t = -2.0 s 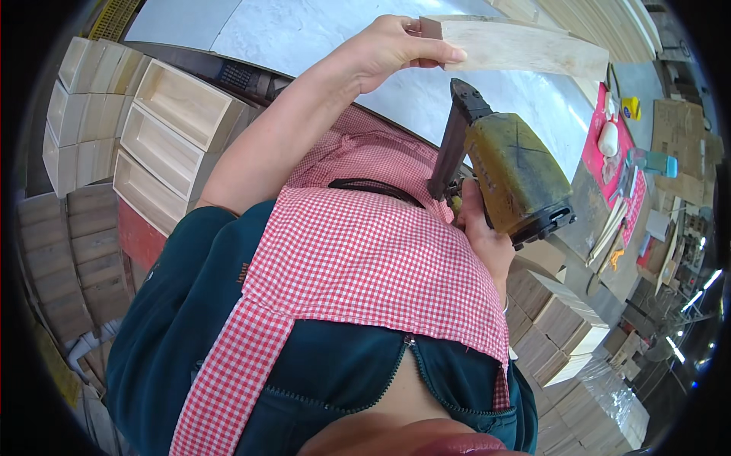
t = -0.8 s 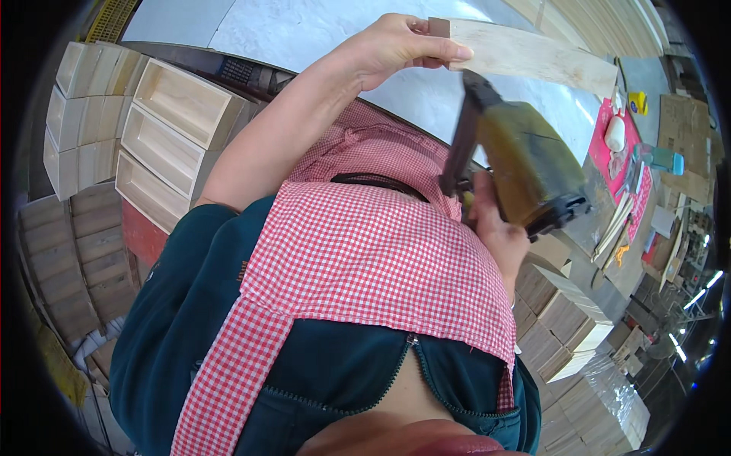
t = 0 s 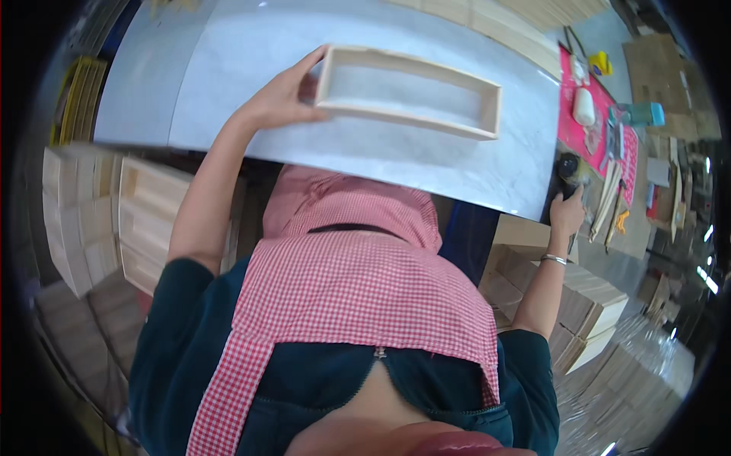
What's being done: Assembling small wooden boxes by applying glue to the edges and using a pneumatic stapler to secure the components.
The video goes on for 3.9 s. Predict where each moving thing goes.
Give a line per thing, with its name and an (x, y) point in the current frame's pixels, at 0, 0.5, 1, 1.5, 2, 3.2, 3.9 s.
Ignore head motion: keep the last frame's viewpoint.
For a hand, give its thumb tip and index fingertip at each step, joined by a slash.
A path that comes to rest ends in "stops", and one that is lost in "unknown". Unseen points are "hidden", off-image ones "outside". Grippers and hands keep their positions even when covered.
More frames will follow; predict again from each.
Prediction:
white glue bottle with red nozzle: (584, 105) (589, 105) (619, 107) (515, 114) (386, 125) (407, 67) (502, 106)
left hand: (322, 118)/(328, 53) (319, 135)/(315, 80) (255, 98)/(256, 87) (292, 108)/(291, 119) (293, 98)/(288, 114) (291, 104)/(286, 119) (285, 107)/(281, 122)
right hand: (562, 194)/(577, 195) (577, 108)/(592, 111) (598, 100)/(610, 117) (521, 118)/(538, 111) (405, 124)/(432, 99) (421, 72)/(453, 57) (506, 107)/(531, 103)

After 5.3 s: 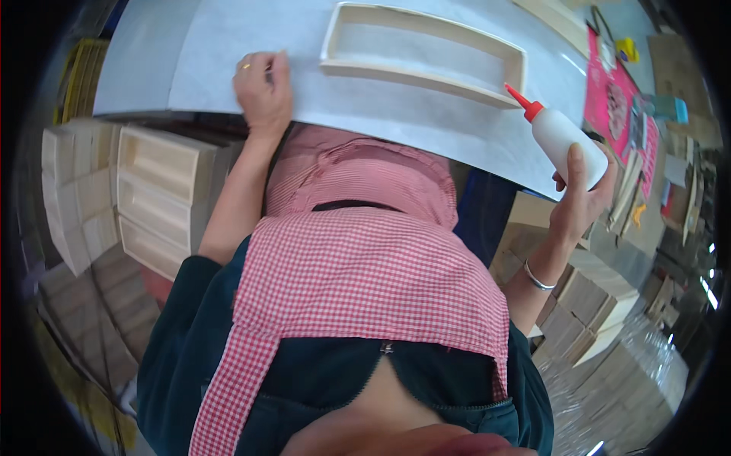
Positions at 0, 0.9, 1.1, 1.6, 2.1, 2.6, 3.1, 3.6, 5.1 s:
white glue bottle with red nozzle: (567, 146) (479, 111) (509, 127) (559, 158) (571, 154) (616, 90) stops
left hand: (283, 55)/(280, 67) (297, 56)/(288, 72) (296, 57)/(287, 72) (292, 57)/(285, 69) (287, 56)/(282, 65) (278, 67)/(278, 73) (269, 67)/(269, 73) (271, 55)/(269, 66) (344, 62)/(335, 49)
right hand: (573, 145)/(587, 144) (476, 108)/(509, 94) (509, 123)/(539, 113) (562, 155)/(583, 156) (574, 151)/(592, 155) (613, 91)/(624, 107) (603, 120)/(608, 123) (645, 281)/(635, 300) (468, 69)/(455, 6)

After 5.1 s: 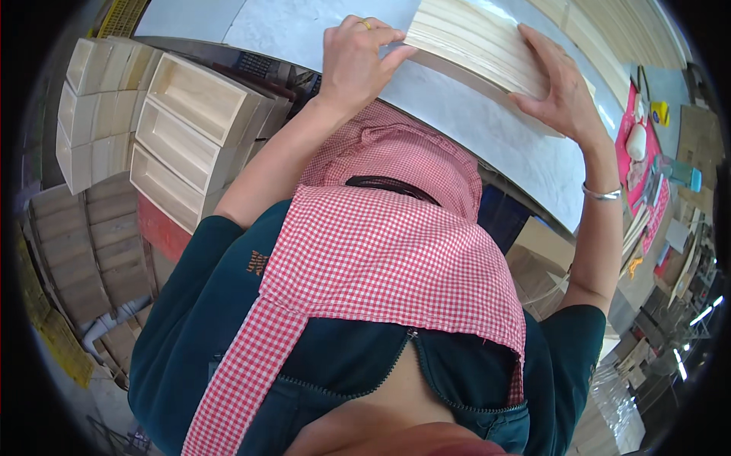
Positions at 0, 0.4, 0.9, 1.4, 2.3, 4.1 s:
yellow pneumatic stapler: (605, 203) (605, 203) (605, 203) (605, 203) (605, 203) (611, 186)
thin rectangular wooden panel: (485, 46) (483, 54) (480, 51) (494, 65) (489, 70) (494, 76)
left hand: (411, 52)/(404, 38) (406, 53)/(401, 43) (401, 53)/(397, 42) (394, 49)/(391, 40) (390, 58)/(386, 55) (539, 136)/(538, 108)
right hand: (517, 90)/(521, 31) (508, 92)/(509, 43) (499, 95)/(504, 40) (565, 146)/(566, 143) (547, 151)/(551, 155) (595, 200)/(595, 219)

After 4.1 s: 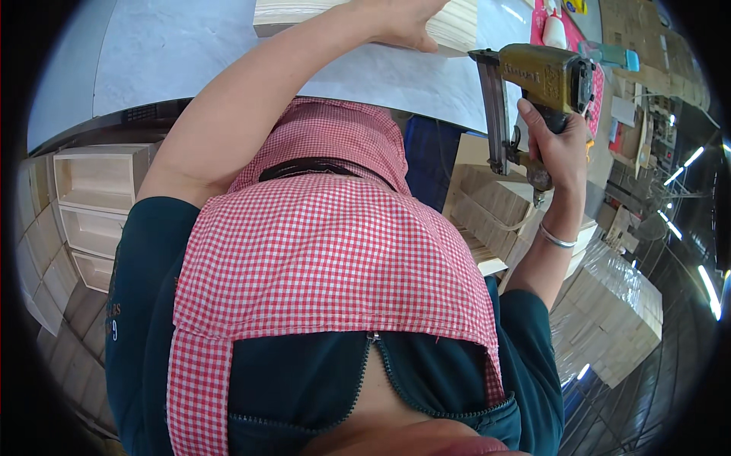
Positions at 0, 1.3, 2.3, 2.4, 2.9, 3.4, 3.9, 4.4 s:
rectangular wooden box frame: (383, 40) (411, 49) (428, 43) (420, 46) (389, 38) (420, 19) outside (302, 7)
yellow pneumatic stapler: (537, 85) (525, 79) (531, 84) (525, 86) (505, 75) (508, 66) (500, 73) (537, 109)
thin rectangular wooden panel: (365, 11) (424, 20) (437, 25) (431, 27) (426, 16) (457, 6) outside outside
left hand: (437, 55)/(427, 26) (373, 60)/(365, 25) (388, 58)/(375, 25) (380, 61)/(368, 28) (357, 60)/(355, 17) (387, 54)/(386, 8) (342, 80)/(299, 3) outside
right hand: (522, 105)/(529, 123) (508, 100)/(517, 117) (516, 102)/(517, 116) (507, 105)/(509, 120) (483, 111)/(495, 107) (480, 112)/(493, 93) (479, 115)/(495, 88) (521, 136)/(540, 111)

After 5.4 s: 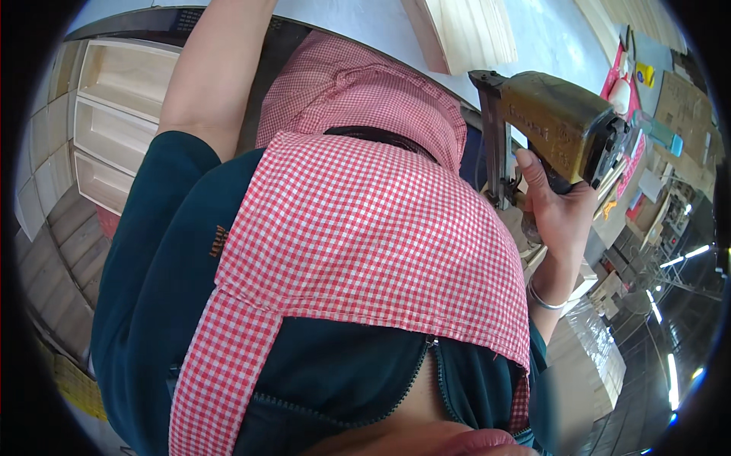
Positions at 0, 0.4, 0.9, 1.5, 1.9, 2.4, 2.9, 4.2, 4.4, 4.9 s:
rectangular wooden box frame: (432, 32) (433, 32) (433, 33) (440, 35) (449, 21) (449, 21) (454, 35) (413, 23) stops
yellow pneumatic stapler: (551, 125) (563, 130) (564, 121) (579, 157) (610, 150) (612, 121) (600, 108) (520, 90) (522, 88) (474, 6)
thin rectangular wooden panel: (471, 26) (468, 28) (468, 29) (482, 32) outside outside (478, 7) (480, 4) outside outside
left hand: outside outside outside outside (499, 66)/(481, 11) (503, 63)/(485, 13) (392, 49)/outside (430, 57)/outside (430, 59)/outside (430, 55)/outside
right hand: (520, 153)/(537, 141) (540, 153)/(551, 151) (535, 153)/(547, 144) (547, 167)/(558, 162) (576, 154)/(578, 160) (578, 132)/(578, 140) (563, 124)/(566, 134) (493, 137)/(522, 112) (498, 135)/(527, 112) (496, 86)/(522, 57)

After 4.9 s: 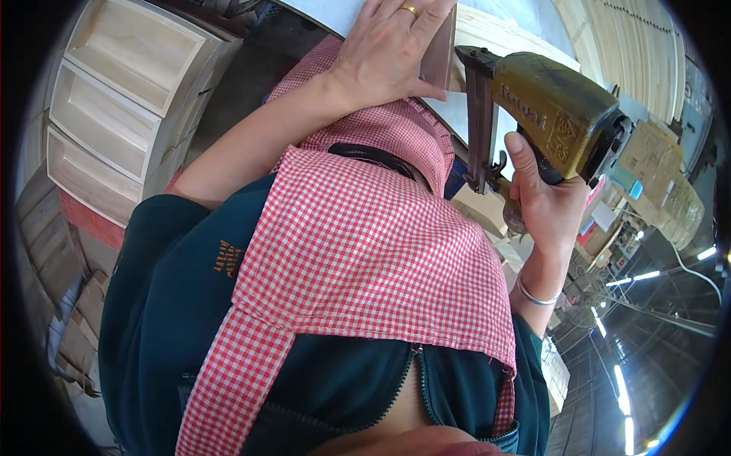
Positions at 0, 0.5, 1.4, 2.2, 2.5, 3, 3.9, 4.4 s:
rectangular wooden box frame: (443, 55) (440, 49) outside (122, 54) (139, 41) (141, 32) stops
yellow pneumatic stapler: (543, 114) (565, 130) (560, 184) hidden hidden (556, 193) stops
thin rectangular wooden panel: (512, 41) (518, 52) (392, 0) (108, 62) (129, 44) (99, 40) stops
long grooved wooden strip: hidden hidden outside outside outside outside outside (579, 42)
left hand: (442, 90)/outside (438, 68)/outside (350, 11)/outside (117, 78)/(116, 65) (124, 58)/(109, 50) unknown
right hand: (506, 144)/(531, 121) (530, 154)/(555, 138) (563, 176)/(566, 182) (152, 18)/(177, 12) (181, 14)/(199, 19) (535, 8)/outside (572, 103)/(578, 98) (530, 82)/(533, 79)

